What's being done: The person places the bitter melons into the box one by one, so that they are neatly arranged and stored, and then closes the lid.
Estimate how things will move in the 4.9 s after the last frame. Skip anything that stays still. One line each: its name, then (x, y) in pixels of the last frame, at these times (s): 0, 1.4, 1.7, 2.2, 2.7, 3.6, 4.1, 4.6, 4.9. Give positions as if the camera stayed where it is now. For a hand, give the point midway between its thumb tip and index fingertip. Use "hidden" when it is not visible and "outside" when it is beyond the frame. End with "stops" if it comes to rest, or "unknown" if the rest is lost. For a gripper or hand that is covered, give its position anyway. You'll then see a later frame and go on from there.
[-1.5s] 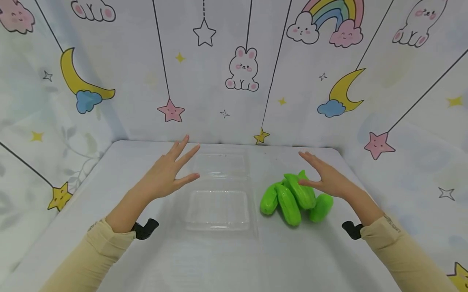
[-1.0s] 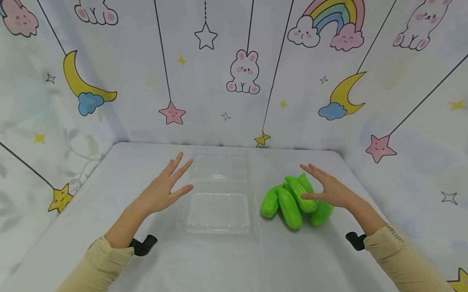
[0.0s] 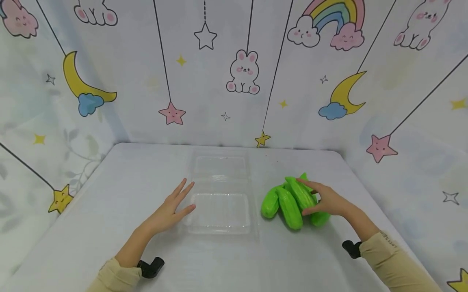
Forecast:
green bitter melon: (302, 195) (303, 192) (297, 192) (284, 190) (266, 192) (242, 193) (234, 194) (226, 197) (222, 200)
right hand: (301, 197) (301, 196) (294, 195) (281, 192) (263, 194) (238, 197) (231, 197) (221, 201) (217, 204)

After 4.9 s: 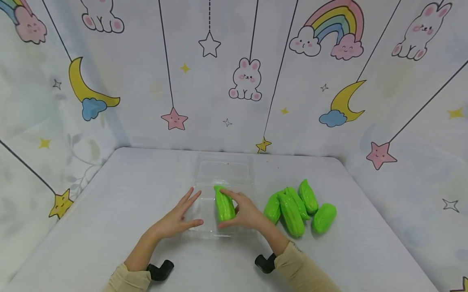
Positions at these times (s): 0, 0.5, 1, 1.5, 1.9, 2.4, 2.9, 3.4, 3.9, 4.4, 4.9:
green bitter melon: (224, 205) (218, 209) (212, 212) (205, 212) (200, 214) stops
right hand: (220, 209) (213, 212) (206, 214) (200, 213) (198, 214) (199, 213) (206, 211) (214, 207) (223, 204) (235, 203) (246, 201)

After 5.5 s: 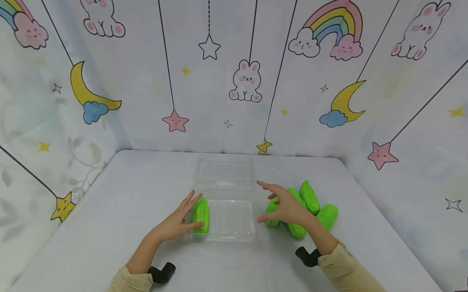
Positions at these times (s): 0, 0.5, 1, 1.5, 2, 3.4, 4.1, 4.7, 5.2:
green bitter melon: (294, 218) (294, 218) (294, 218) (294, 218) (294, 218) (293, 217) (291, 216) (289, 212) (286, 210)
right hand: (259, 201) (268, 203) (276, 203) (282, 206) (287, 209) (290, 217) (288, 215) (286, 211) (283, 208)

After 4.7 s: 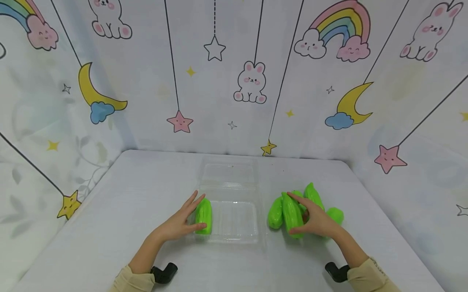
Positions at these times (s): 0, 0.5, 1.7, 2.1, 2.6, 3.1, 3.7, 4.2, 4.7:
green bitter melon: (292, 215) (290, 213) (282, 209) (281, 208) (274, 207) (266, 206) (255, 207) (249, 208) (242, 208)
right hand: (290, 213) (287, 210) (281, 206) (279, 205) (271, 203) (263, 203) (253, 204) (246, 204) (239, 204)

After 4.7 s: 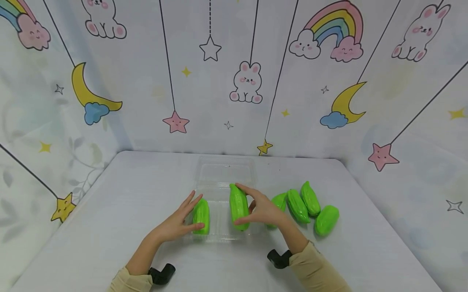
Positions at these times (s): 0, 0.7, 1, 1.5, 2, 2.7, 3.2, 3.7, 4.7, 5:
green bitter melon: (239, 208) (229, 211) (227, 211) (223, 212) (222, 213) (218, 216) stops
right hand: (237, 203) (226, 207) (225, 206) (220, 207) (218, 208) (214, 212) (214, 211) (213, 211) (221, 205) (227, 204)

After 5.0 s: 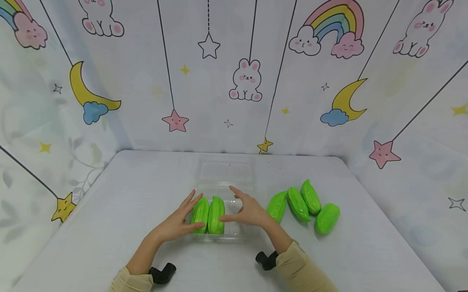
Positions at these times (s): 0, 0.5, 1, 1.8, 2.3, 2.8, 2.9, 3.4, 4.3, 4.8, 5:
right hand: (226, 203) (236, 199) (245, 197) (262, 194) (271, 193) (278, 193) (279, 193) (287, 194) (308, 198) (317, 199) (320, 202)

